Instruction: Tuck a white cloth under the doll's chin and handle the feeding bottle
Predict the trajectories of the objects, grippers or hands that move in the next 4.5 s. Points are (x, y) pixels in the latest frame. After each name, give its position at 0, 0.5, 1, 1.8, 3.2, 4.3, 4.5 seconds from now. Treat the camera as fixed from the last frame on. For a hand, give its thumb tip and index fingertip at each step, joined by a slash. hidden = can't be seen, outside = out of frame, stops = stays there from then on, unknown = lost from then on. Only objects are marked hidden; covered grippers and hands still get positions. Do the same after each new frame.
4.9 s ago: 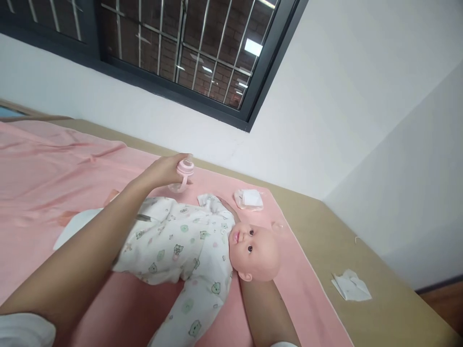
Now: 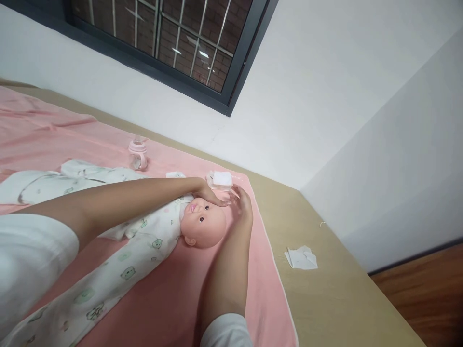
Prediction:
folded white cloth: (222, 178) (222, 178) (231, 188) (184, 191) (177, 197) (178, 219) (177, 218)
right hand: (237, 186)/(235, 185) (234, 185)/(231, 184) (246, 169)/(244, 178) (196, 168)/(209, 162) (223, 177)/(224, 173) (217, 191)/(218, 188) (216, 191)/(218, 189)

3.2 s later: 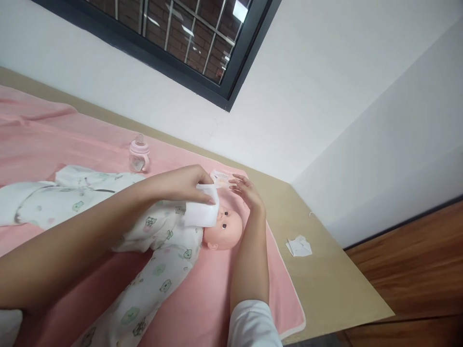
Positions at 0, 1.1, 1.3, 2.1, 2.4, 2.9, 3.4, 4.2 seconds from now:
folded white cloth: (203, 208) (201, 228) (200, 227) (203, 217) (204, 216) (207, 214) (205, 221) (206, 213)
left hand: (212, 201)/(200, 201) (208, 217)/(203, 214) (207, 215)/(202, 212) (205, 206)/(203, 204) (206, 206)/(206, 208) (212, 204)/(210, 205) (208, 211)/(210, 212) (207, 202)/(207, 202)
right hand: (234, 180)/(232, 175) (226, 192)/(225, 189) stops

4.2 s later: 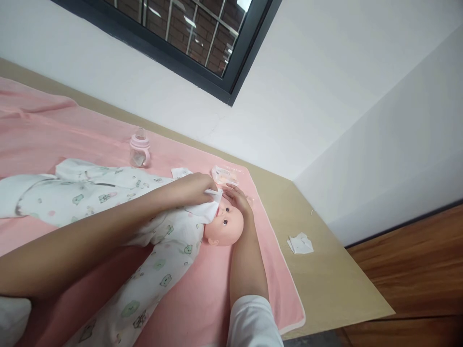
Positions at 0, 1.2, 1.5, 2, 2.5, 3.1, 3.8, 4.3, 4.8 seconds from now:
left hand: (209, 198)/(208, 198) (201, 207)/(199, 201) (201, 203)/(201, 202) (202, 200)/(203, 199) (207, 198)/(205, 200) (207, 208)/(205, 205) (207, 204)/(207, 204) (206, 201)/(205, 201) (204, 198)/(203, 199)

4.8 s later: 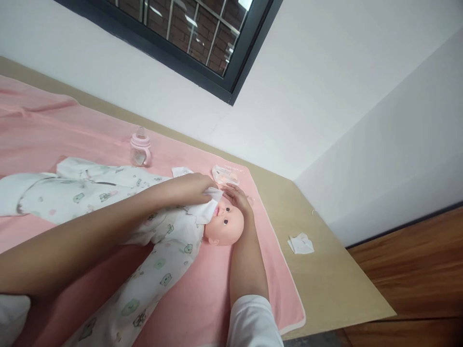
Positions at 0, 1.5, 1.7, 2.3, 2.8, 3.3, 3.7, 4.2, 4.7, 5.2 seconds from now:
folded white cloth: (207, 208) (203, 210) (204, 210) (207, 210) (207, 216) (206, 213) (204, 195) (209, 180) (208, 172) (240, 182)
left hand: (204, 198)/(203, 199) (202, 199)/(203, 204) (204, 199)/(205, 204) (205, 199)/(208, 204) (205, 206)/(201, 205) (204, 203)/(202, 203) (208, 187)/(207, 191) (213, 175)/(216, 177) (211, 168)/(216, 171) (156, 117)/(160, 109)
right hand: (228, 188)/(227, 185) (227, 187)/(228, 185) (227, 188)/(227, 185) (227, 187)/(227, 185) (226, 187)/(228, 185) (228, 187)/(228, 184) (230, 185)/(229, 181) (236, 183)/(235, 156) (220, 173)/(215, 153) (253, 179)/(254, 170)

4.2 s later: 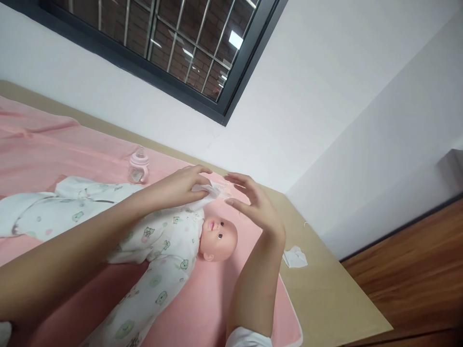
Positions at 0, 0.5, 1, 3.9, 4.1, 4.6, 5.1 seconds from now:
pink and clear baby bottle: (138, 167) (138, 167) (138, 167) hidden hidden hidden (149, 151)
folded white cloth: (204, 196) (203, 188) (233, 196) (221, 188) stops
left hand: (209, 191)/(211, 193) (207, 186)/(211, 188) (158, 141)/(162, 134) unknown
right hand: (229, 198)/(228, 175) (215, 190)/(210, 172) (245, 193)/(246, 185) (241, 213)/(249, 205) stops

